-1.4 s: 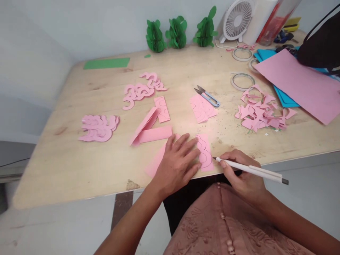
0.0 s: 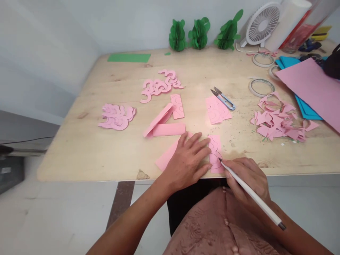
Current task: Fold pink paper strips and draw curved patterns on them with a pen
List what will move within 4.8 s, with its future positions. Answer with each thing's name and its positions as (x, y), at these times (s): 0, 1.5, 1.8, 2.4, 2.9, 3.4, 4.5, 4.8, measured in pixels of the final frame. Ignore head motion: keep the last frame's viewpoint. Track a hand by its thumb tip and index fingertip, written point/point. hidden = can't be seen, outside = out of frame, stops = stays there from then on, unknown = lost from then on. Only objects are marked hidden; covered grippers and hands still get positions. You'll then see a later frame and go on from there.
white pen: (252, 193) (245, 167) (245, 168) (245, 169) (251, 166) (246, 167) (250, 171) (251, 173)
right hand: (229, 172)/(221, 165) (218, 157)/(216, 157) (219, 157)/(216, 157) (219, 157)/(216, 158) (221, 156)/(220, 156) (220, 157)/(218, 157) (222, 159)/(220, 159) (223, 161)/(221, 161)

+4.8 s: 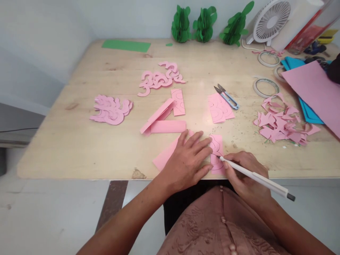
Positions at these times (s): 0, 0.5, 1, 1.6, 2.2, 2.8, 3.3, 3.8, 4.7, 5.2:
white pen: (256, 177) (258, 179) (260, 181) (261, 182) (261, 182) (261, 182) (261, 183) (261, 184) (252, 182) (256, 179)
right hand: (225, 162)/(224, 162) (226, 163)/(226, 164) (227, 164)/(226, 165) (227, 167)/(226, 167) (228, 167)/(227, 167) (227, 167)/(227, 168) (227, 167)/(226, 168) (227, 169)/(224, 169) (221, 168)/(218, 168) (224, 166)/(222, 167)

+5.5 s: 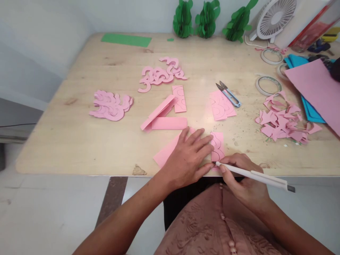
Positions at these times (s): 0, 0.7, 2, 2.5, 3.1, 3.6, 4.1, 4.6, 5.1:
white pen: (254, 176) (263, 174) (260, 174) (254, 175) (261, 175) stops
right hand: (223, 165)/(220, 165) (229, 163)/(226, 165) (226, 163)/(223, 165) (223, 165)/(220, 166) (229, 164)/(226, 166) (229, 163)/(227, 165) (230, 163)/(228, 164) stops

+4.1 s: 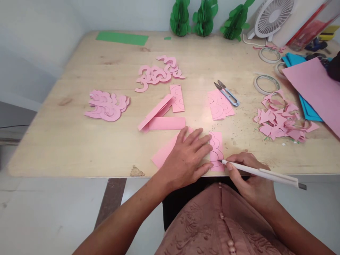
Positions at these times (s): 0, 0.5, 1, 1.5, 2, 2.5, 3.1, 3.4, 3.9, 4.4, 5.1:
white pen: (262, 174) (262, 175) (261, 174) (255, 188) (241, 179) (238, 181) stops
pink curved paper template: (214, 149) (214, 150) (214, 149) (214, 150) (213, 150) (213, 150) (205, 152) (201, 154) (195, 156) stops
left hand: (212, 164)/(211, 152) (212, 164)/(212, 151) (212, 164)/(212, 151) (211, 164)/(212, 152) (211, 164)/(212, 151) (211, 165)/(213, 151) (205, 165)/(213, 151) (201, 166)/(213, 151) (198, 168)/(212, 151) stops
right hand: (228, 162)/(226, 164) (229, 161)/(227, 161) (228, 160)/(227, 162) (229, 166)/(223, 157) (226, 158)/(216, 149) stops

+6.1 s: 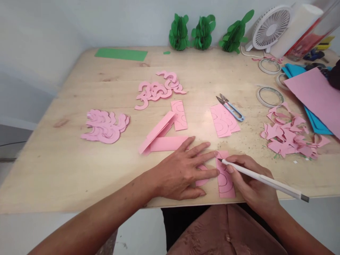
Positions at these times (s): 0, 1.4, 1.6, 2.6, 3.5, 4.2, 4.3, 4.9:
white pen: (263, 179) (259, 179) (260, 179) (263, 186) (268, 195) (269, 182) (267, 181) (264, 182)
right hand: (229, 166)/(225, 162) (227, 165)/(223, 162) (227, 165)/(224, 162) (230, 168)/(226, 166) (233, 174)/(230, 170) (232, 170)/(228, 171) (231, 170)/(228, 171) (229, 171)/(225, 171)

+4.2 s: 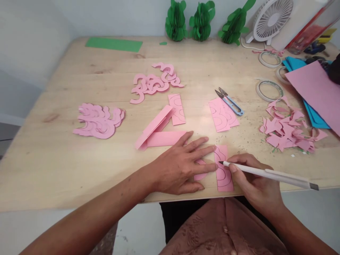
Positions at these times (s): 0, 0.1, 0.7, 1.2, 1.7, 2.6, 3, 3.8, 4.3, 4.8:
white pen: (268, 175) (266, 175) (263, 176) (264, 177) (266, 178) (270, 178) (280, 188) (252, 205) stops
plain folded pink paper strip: hidden hidden hidden hidden hidden hidden hidden hidden (192, 199) (192, 191)
right hand: (231, 164)/(227, 165) (230, 164)/(226, 165) (228, 165)/(224, 165) (227, 165)/(224, 166) (229, 165)/(227, 165) (232, 164)/(229, 162) (239, 167)/(233, 158) (236, 180)/(227, 170) stops

